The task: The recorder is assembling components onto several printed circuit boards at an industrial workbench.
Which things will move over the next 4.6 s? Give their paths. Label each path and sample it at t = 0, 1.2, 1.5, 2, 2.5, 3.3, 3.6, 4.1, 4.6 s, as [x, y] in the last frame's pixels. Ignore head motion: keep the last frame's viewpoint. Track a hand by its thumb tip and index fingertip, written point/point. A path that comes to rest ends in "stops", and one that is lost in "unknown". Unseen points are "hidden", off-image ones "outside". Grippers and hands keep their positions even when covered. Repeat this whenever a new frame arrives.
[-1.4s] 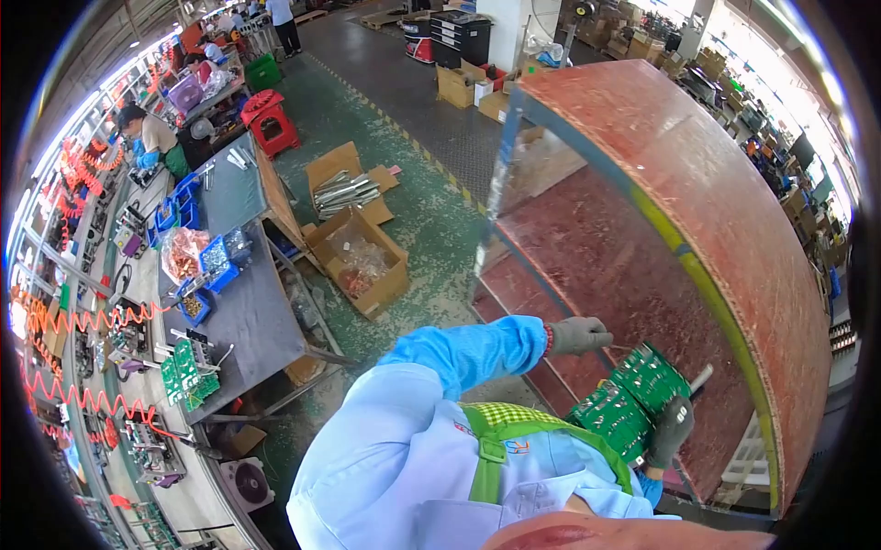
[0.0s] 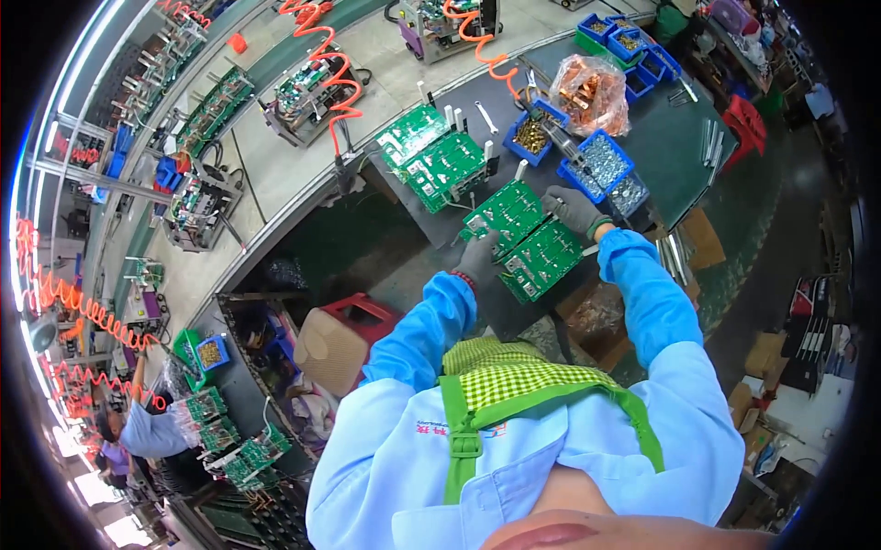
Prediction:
left hand: [498, 254]/[498, 238] [567, 116]/[567, 114] [570, 122]/[574, 117] [562, 124]/[562, 123] [570, 111]/[568, 110] [544, 135]/[554, 139] [544, 139]/[548, 144] stops
right hand: [542, 203]/[545, 208] [574, 138]/[584, 136] [578, 130]/[583, 127] [586, 133]/[587, 136] [602, 115]/[605, 121] [599, 107]/[612, 115] [603, 103]/[604, 120] [600, 109]/[599, 115] [598, 115]/[600, 127]

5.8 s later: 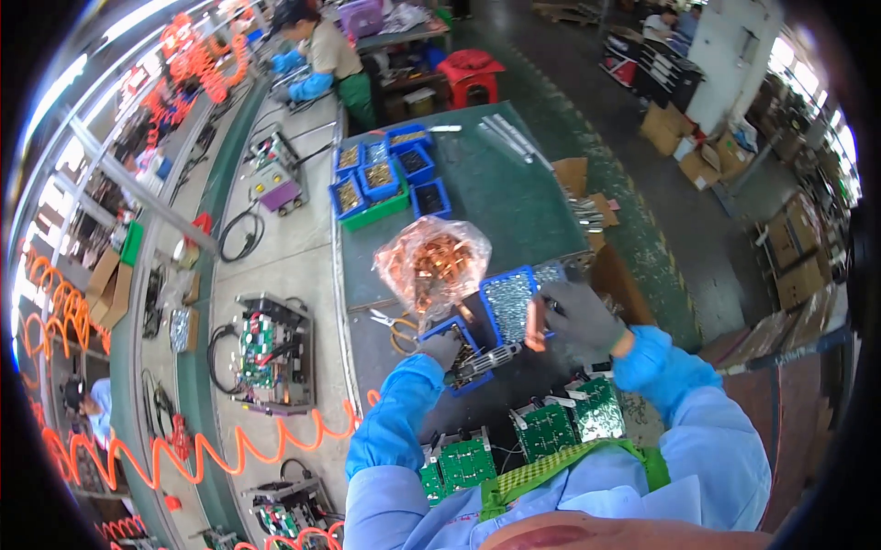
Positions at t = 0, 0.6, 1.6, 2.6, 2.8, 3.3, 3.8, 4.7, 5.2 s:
silver pneumatic screwdriver: [485, 362] [492, 362] [487, 395] stops
flat bent copper strip: [534, 323] [582, 427] hidden [584, 406] [585, 405] [592, 421] [431, 525] [424, 515] hidden
left hand: [455, 348]/[452, 342] [443, 349]/[449, 343] [428, 308]/[432, 304] [450, 538]/[446, 532] [423, 532]/[418, 527] [411, 495]/[410, 492] [412, 495]/[415, 491] [417, 502]/[422, 497] [441, 493]/[442, 487]
right hand: [545, 312]/[539, 298] [592, 421]/[593, 415] [589, 411]/[585, 406] [583, 422]/[594, 411] [586, 420]/[597, 409] [604, 420]/[608, 413] [461, 533]/[456, 530] [438, 530]/[436, 526] outside

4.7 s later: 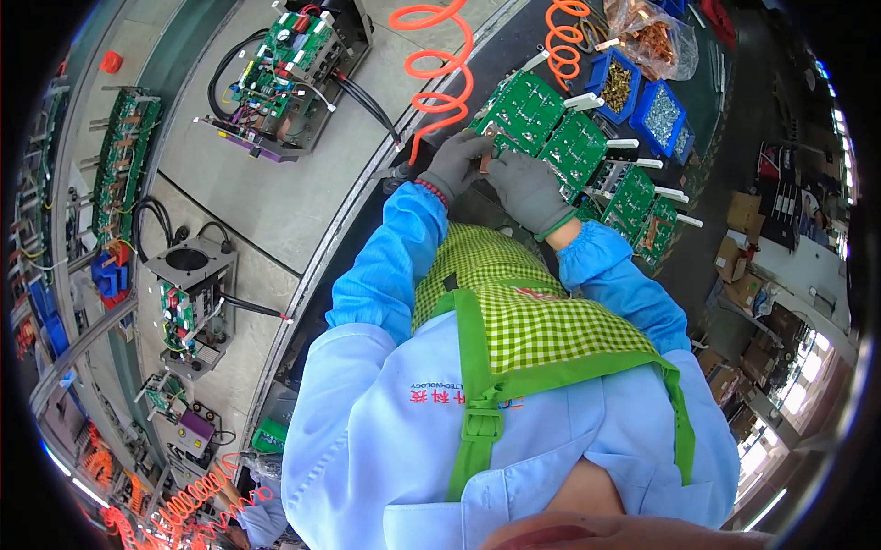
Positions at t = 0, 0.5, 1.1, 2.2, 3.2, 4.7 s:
grey conveyor pallet carrying a purple welder chassis: [292, 80] [292, 80] [329, 60] outside outside outside
left hand: [486, 138]/[491, 139] [505, 155]/[505, 152] [509, 159]/[509, 158] [489, 160]/[489, 163] [447, 150]/[448, 158] [477, 146]/[475, 156]
right hand: [496, 179]/[497, 173] [343, 193]/[332, 182] [321, 212]/[293, 195] [324, 154]/[326, 136] [665, 146]/[664, 137] [709, 98]/[705, 95]

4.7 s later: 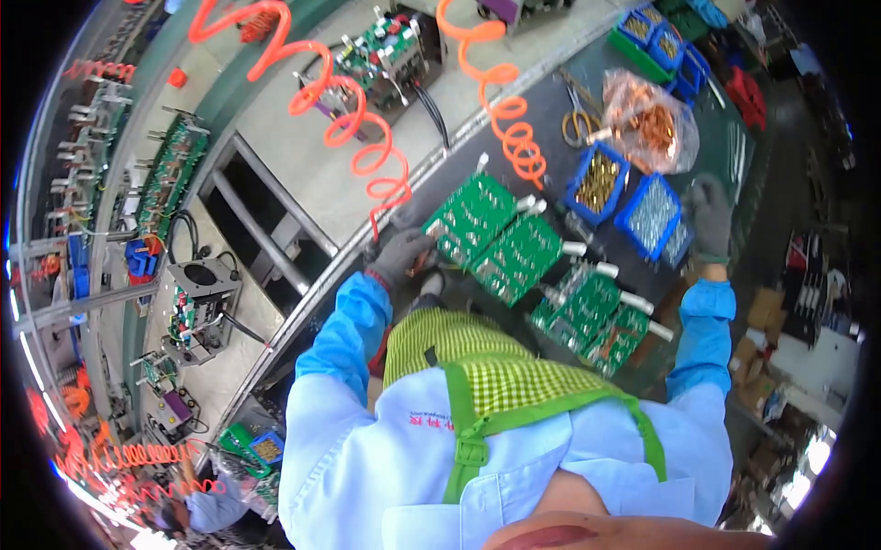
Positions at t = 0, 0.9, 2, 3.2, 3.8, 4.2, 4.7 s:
flat bent copper strip: [425, 256] hidden hidden hidden hidden [431, 237] [430, 238]
left hand: [432, 241]/[431, 249] [443, 240]/[448, 241] [446, 242]/[452, 241] [447, 238]/[449, 244] [440, 250]/[448, 247] [440, 244]/[447, 243] [440, 238]/[446, 239]
right hand: [690, 190]/[688, 187] [444, 220]/[447, 214] [443, 233]/[454, 227] [445, 228]/[457, 223] [444, 232]/[448, 225] [439, 235]/[453, 226] [441, 234]/[445, 228]

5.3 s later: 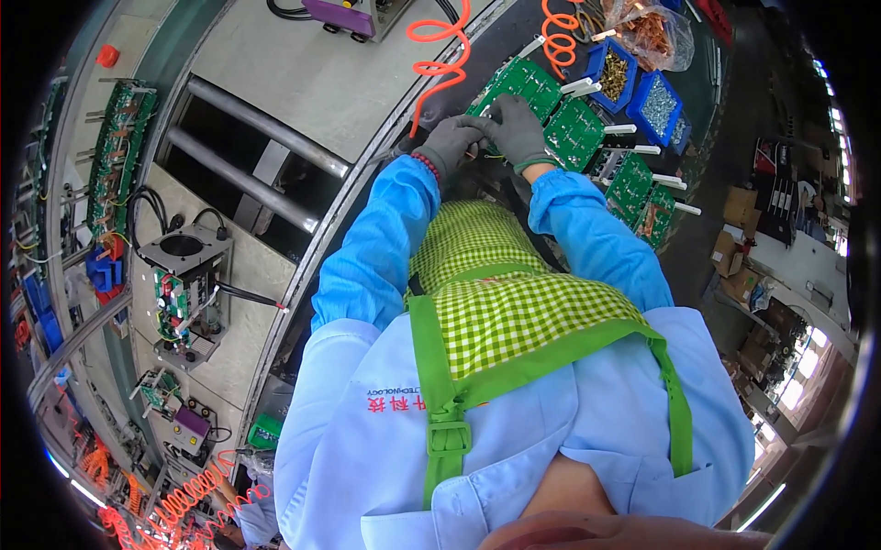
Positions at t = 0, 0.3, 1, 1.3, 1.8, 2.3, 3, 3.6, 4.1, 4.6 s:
flat bent copper strip: hidden hidden [653, 219] [653, 219] [660, 223] [668, 226] [557, 177] [518, 161] [515, 146] [498, 167]
left hand: [482, 135]/[490, 134] [480, 145]/[486, 136] [435, 160]/[445, 160] [480, 195]/[487, 195] [543, 209]/[542, 200] [510, 186]/[515, 176] [490, 136]/[498, 143] [492, 145]/[502, 146] [516, 152]/[517, 155] [501, 163]/[501, 161]
right hand: [484, 118]/[495, 112] [485, 120]/[488, 114] [619, 205]/[630, 194] [640, 229]/[645, 231] [647, 237]/[649, 243] [653, 242]/[655, 245] [564, 214]/[565, 202] [534, 199]/[535, 185] [517, 198]/[512, 183] [663, 121]/[668, 107]

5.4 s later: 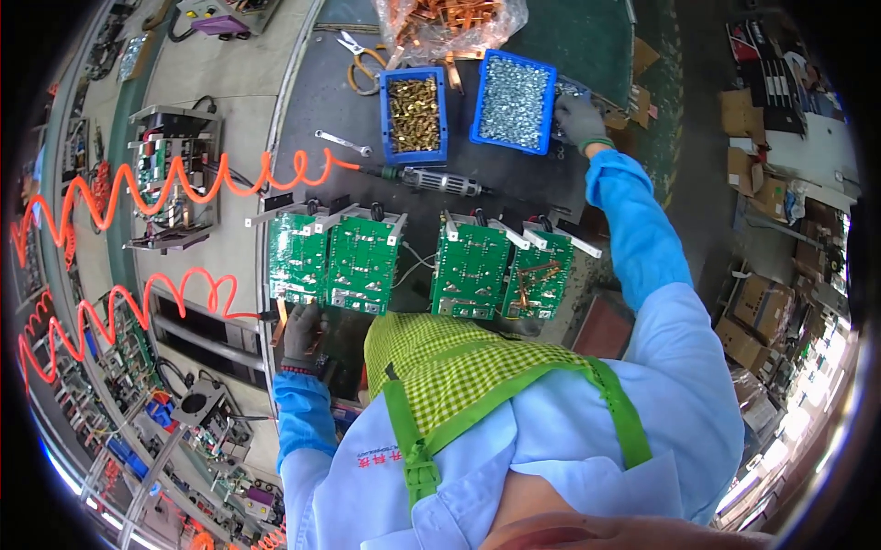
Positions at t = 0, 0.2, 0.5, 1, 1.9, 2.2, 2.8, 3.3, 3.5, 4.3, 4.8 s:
left hand: [312, 304]/[317, 301] [313, 303]/[316, 302] [312, 302]/[316, 302] [319, 300]/[320, 306] [337, 294]/[339, 287] [328, 287]/[334, 288] [327, 286]/[335, 286] [339, 296]/[340, 283] [337, 294]/[338, 280] [326, 290]/[334, 291] [329, 291]/[334, 290]
right hand: [560, 110]/[558, 105] [565, 108]/[566, 107] [555, 101]/[553, 91] [519, 105]/[517, 96] [313, 286]/[311, 272] [320, 286]/[319, 274] [322, 294]/[321, 282] stops

